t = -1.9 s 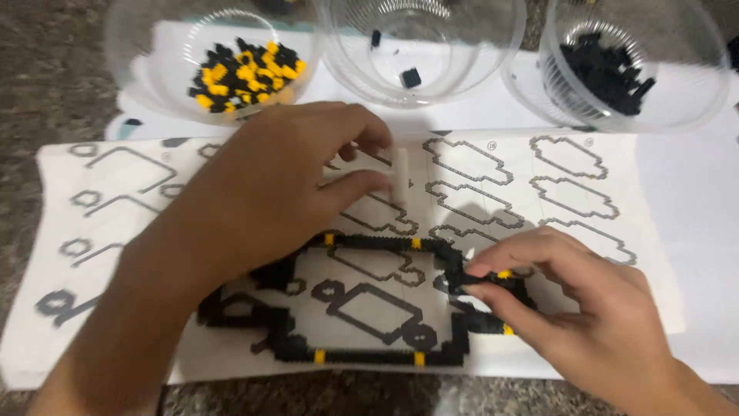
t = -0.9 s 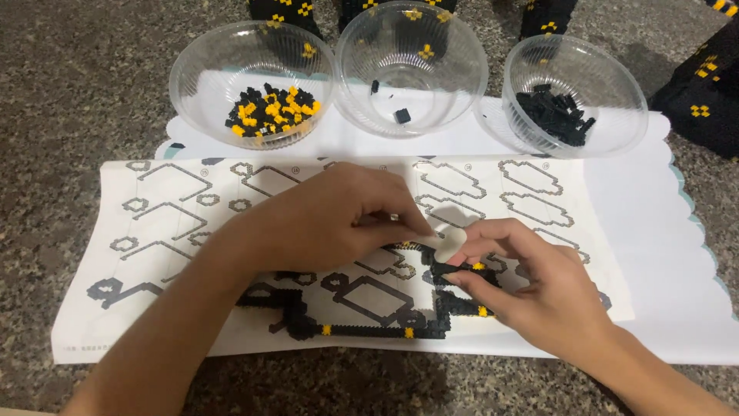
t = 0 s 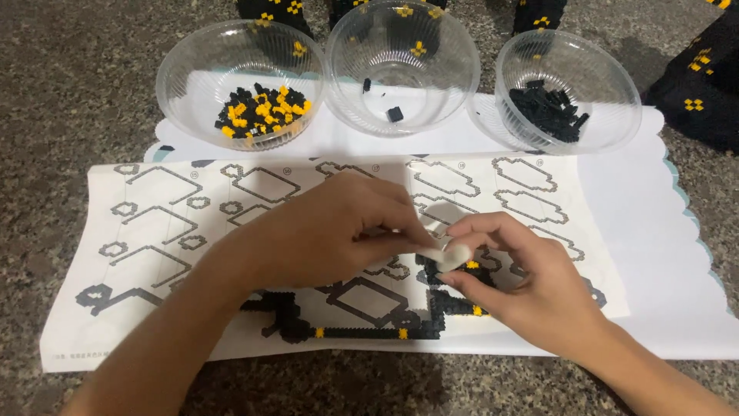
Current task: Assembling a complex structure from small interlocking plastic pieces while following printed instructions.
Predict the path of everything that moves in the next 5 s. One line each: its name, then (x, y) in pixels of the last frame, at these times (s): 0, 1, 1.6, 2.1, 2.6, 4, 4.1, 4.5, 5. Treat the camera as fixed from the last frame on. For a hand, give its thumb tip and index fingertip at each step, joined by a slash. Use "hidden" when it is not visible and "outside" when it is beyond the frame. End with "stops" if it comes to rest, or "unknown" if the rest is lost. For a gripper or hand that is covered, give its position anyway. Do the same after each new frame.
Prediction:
small white plastic mallet: (446, 255) (437, 255) (453, 254) (445, 246) (436, 250) (451, 252) (457, 245) (448, 210) (433, 215)
left hand: (416, 250)/(434, 253) (412, 247)/(428, 254) (426, 253)/(445, 254) (424, 245)/(433, 248) (421, 248)/(426, 247) (444, 255)/(449, 247) (439, 253)/(439, 253) (432, 213)/(434, 214) (423, 217)/(415, 221)
right hand: (447, 280)/(450, 237) (448, 281)/(449, 237) (450, 280)/(450, 234) (452, 278)/(451, 232) (450, 280)/(448, 233) (451, 287)/(448, 218) (450, 287)/(448, 219) (450, 285)/(448, 243) (451, 283)/(447, 210)

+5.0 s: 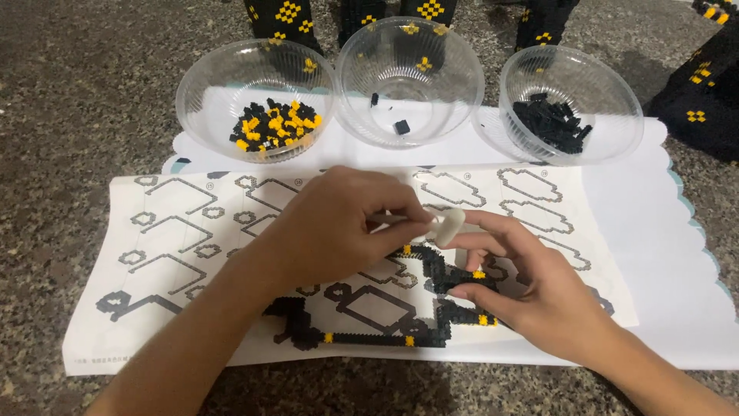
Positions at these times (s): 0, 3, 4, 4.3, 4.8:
small white plastic mallet: (439, 225) hidden hidden (381, 204) (381, 204)
black and yellow brick frame: (369, 295) (388, 253) (378, 275) (373, 274) (364, 286)
left hand: (429, 227)/(421, 230) (403, 183)/(414, 190) (410, 247)/(427, 242) (407, 242)/(424, 237) (387, 257)/(399, 245)
right hand: (457, 291)/(452, 220) (619, 188)/(567, 213) (491, 303)/(459, 246) (532, 199)/(501, 200) (625, 129)/(588, 153)

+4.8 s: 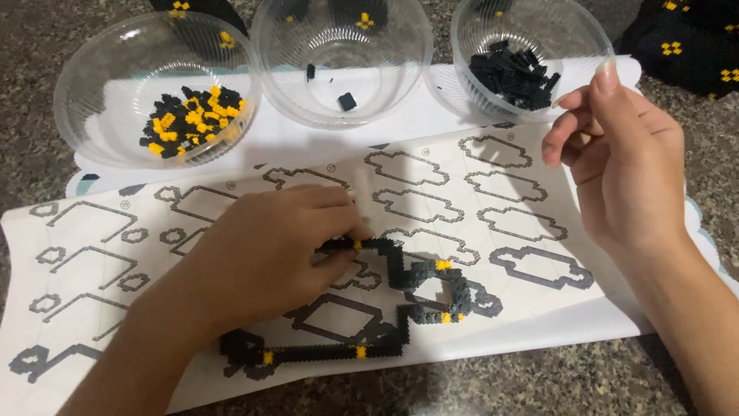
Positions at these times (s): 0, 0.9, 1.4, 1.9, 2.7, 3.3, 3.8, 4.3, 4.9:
black and yellow brick frame: (321, 300) (364, 263) (335, 282) (351, 247) (384, 252) (357, 279) (371, 274) (377, 279) (381, 285)
left hand: (349, 257)/(361, 242) (208, 252)/(236, 224) (206, 304)/(223, 240) (205, 323)/(224, 228) (139, 364)/(121, 250) (220, 282)/(250, 239) (113, 83)/(166, 68) (175, 91)/(213, 84) (450, 197)/(469, 177)
right hand: (604, 74)/(562, 107) (474, 239)/(453, 187) (482, 227)/(465, 184) (498, 211)/(472, 164) (557, 224)/(543, 162) (479, 239)/(450, 195) (471, 236)/(442, 208) (479, 259)/(445, 209) (475, 262)/(476, 223)

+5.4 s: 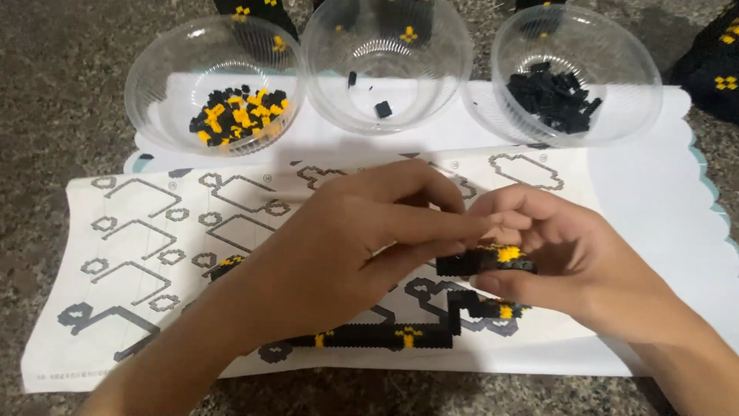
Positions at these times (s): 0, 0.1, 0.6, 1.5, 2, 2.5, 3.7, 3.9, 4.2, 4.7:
black and yellow brick frame: (369, 295) (372, 294) (381, 273) (402, 304) (399, 308) (370, 307) (372, 314) stops
left hand: (452, 238)/(500, 227) (444, 229)/(493, 214) (387, 302)/(399, 316) (362, 317)/(435, 323) (403, 329)/(442, 337) (463, 237)/(481, 232) (445, 234)/(459, 233) (446, 236)/(461, 233) (450, 240)/(468, 229) (440, 245)/(463, 233)
right hand: (477, 282)/(464, 238) (482, 281)/(468, 234) (487, 266)/(465, 223) (502, 293)/(495, 254) (487, 288)/(482, 256) (470, 283)/(459, 237) (468, 285)/(470, 241) (470, 286)/(469, 239) (468, 286)/(461, 232) (461, 284)/(467, 253)

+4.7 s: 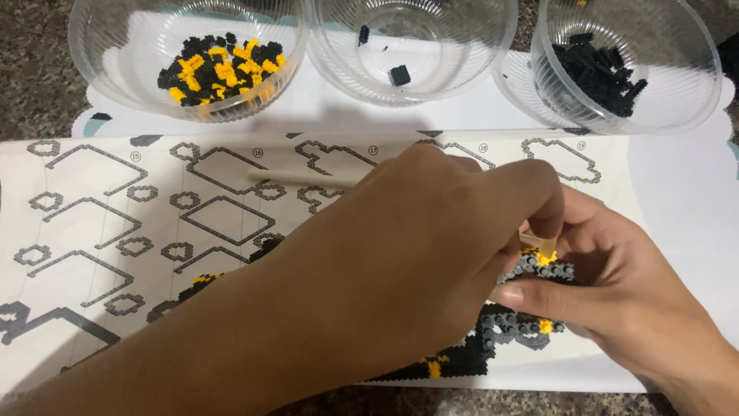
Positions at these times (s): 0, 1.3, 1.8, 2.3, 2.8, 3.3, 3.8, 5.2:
small white plastic mallet: (318, 179) (318, 179) (318, 179) (318, 179) (387, 189) (468, 262) (506, 289) (518, 255)
black and yellow brick frame: (381, 321) (378, 322) (376, 324) (367, 315) (360, 307) (360, 315) (358, 309) (362, 306)
left hand: (489, 247)/(525, 235) (490, 246)/(520, 237) (475, 259)/(517, 236) (473, 247)/(503, 233) (355, 198)/(361, 171) (441, 254)/(437, 249) (484, 287)/(454, 285) (488, 250)/(485, 251)
right hand: (496, 291)/(506, 254) (495, 292)/(508, 250) (493, 295)/(529, 261) (487, 285)/(510, 250) (478, 302)/(474, 235) (479, 299)/(470, 241) (474, 296)/(460, 234) (475, 290)/(472, 246)

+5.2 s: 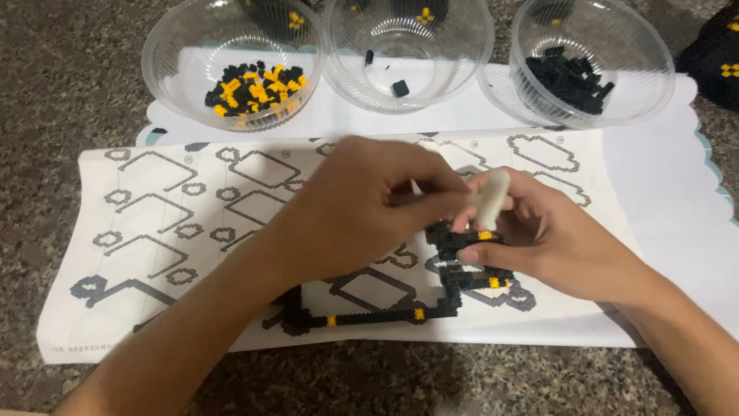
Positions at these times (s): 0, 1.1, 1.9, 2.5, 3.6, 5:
small white plastic mallet: (479, 200) (462, 234) (442, 209) (441, 208) (413, 180) (402, 178)
black and yellow brick frame: (372, 272) (370, 274) (357, 276) (362, 275) (356, 268) (352, 267)
left hand: (462, 204)/(461, 208) (453, 262)/(453, 232) (434, 256)/(434, 217) (427, 257)/(436, 216) (403, 223)/(410, 189) (395, 234)/(403, 188)
right hand: (464, 255)/(460, 219) (656, 76)/(650, 90) (641, 82)/(636, 95) (640, 83)/(635, 97) stops

